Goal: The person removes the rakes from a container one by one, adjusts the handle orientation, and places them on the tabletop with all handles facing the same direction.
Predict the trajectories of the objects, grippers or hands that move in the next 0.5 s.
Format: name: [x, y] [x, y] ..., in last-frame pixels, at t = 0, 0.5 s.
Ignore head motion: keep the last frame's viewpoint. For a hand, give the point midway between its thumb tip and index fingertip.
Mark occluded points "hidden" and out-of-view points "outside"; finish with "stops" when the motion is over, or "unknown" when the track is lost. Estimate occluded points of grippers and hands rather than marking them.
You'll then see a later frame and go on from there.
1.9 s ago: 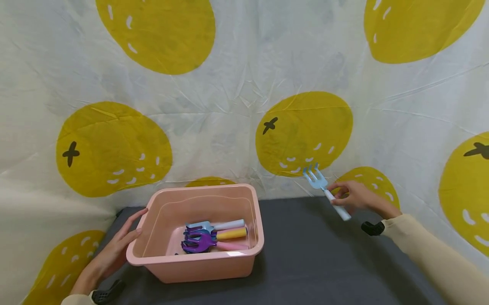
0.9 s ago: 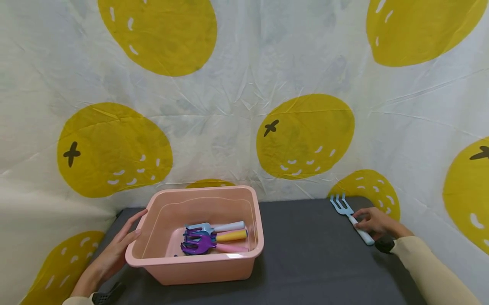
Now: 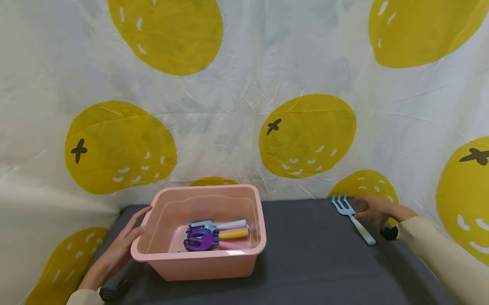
right hand: [360, 213] [330, 192]

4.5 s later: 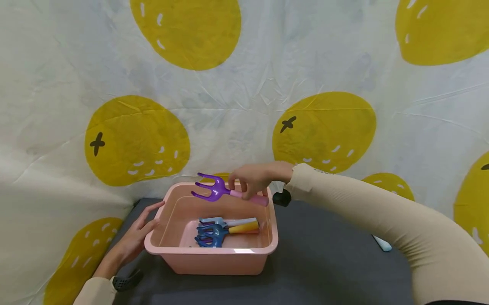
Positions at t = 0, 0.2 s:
purple rake with pink handle: [230, 192] [244, 185]
right hand: [242, 198] [253, 192]

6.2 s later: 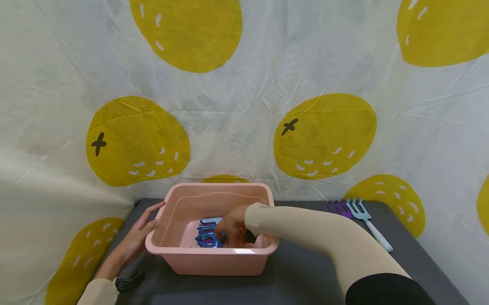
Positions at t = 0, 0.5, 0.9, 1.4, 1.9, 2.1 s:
dark blue rake with yellow handle: [215, 242] [215, 242] [211, 243] [209, 242] [215, 232] hidden
right hand: [232, 248] [234, 252] [231, 251] [227, 255] [223, 237] unknown

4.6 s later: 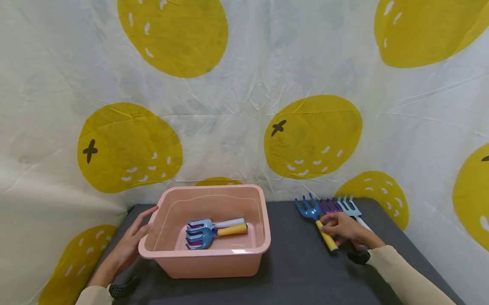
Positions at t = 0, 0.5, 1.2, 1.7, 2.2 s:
right hand: [325, 227] [328, 232] [329, 228] [311, 202] unknown

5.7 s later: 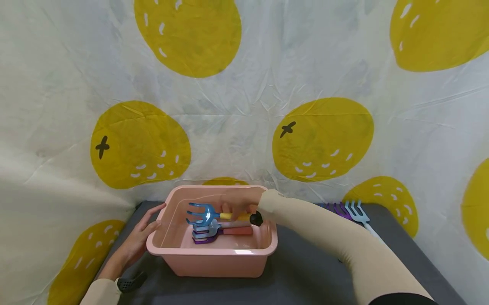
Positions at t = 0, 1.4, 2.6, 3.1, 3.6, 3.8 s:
dark blue rake with yellow handle: [221, 215] [306, 195] hidden hidden [415, 296] [415, 295]
right hand: [227, 218] [314, 202] unknown

